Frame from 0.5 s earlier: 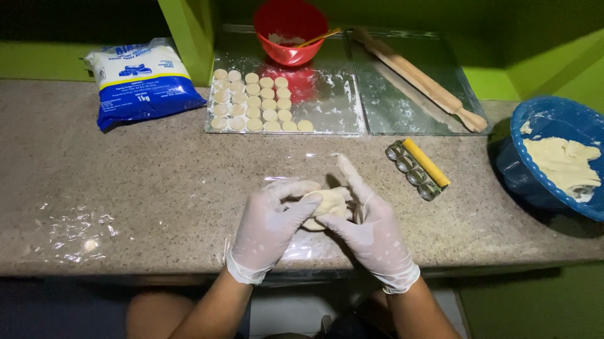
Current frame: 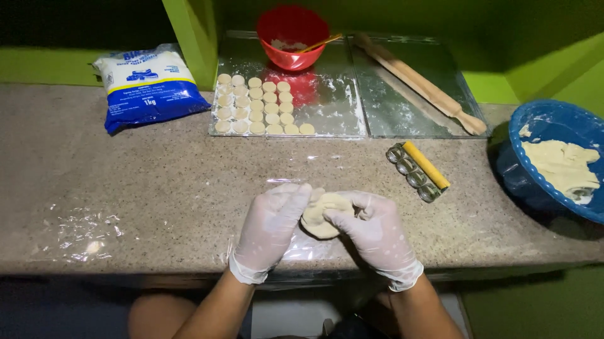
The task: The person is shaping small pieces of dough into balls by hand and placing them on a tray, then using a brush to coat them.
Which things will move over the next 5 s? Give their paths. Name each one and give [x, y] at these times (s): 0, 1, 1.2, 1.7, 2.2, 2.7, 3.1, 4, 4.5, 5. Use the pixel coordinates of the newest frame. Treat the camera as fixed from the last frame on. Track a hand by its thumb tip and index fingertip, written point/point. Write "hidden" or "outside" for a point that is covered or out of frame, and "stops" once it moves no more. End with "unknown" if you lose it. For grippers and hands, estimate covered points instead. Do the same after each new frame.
flattened piece of pale dough: [326, 214] [327, 219] [334, 214] [324, 209] [333, 188] [333, 187] [338, 202] [336, 193] [339, 198] [332, 192]
left hand: [315, 190]/[320, 200] [321, 203]/[324, 206] [329, 213]/[325, 203] [325, 212]/[324, 208] [332, 189]/[329, 191] [336, 188]/[331, 190] [342, 199]/[338, 197] [337, 187]/[326, 201] [334, 211]/[332, 201] [324, 193]/[320, 191]
right hand: [321, 214]/[324, 196] [326, 197]/[324, 200] [330, 194]/[330, 193] [336, 195]/[335, 173] [345, 191]/[338, 170] [342, 200]/[346, 168] [344, 200]/[340, 192] [349, 191]/[347, 188] [353, 191]/[352, 183] [348, 192]/[342, 179]

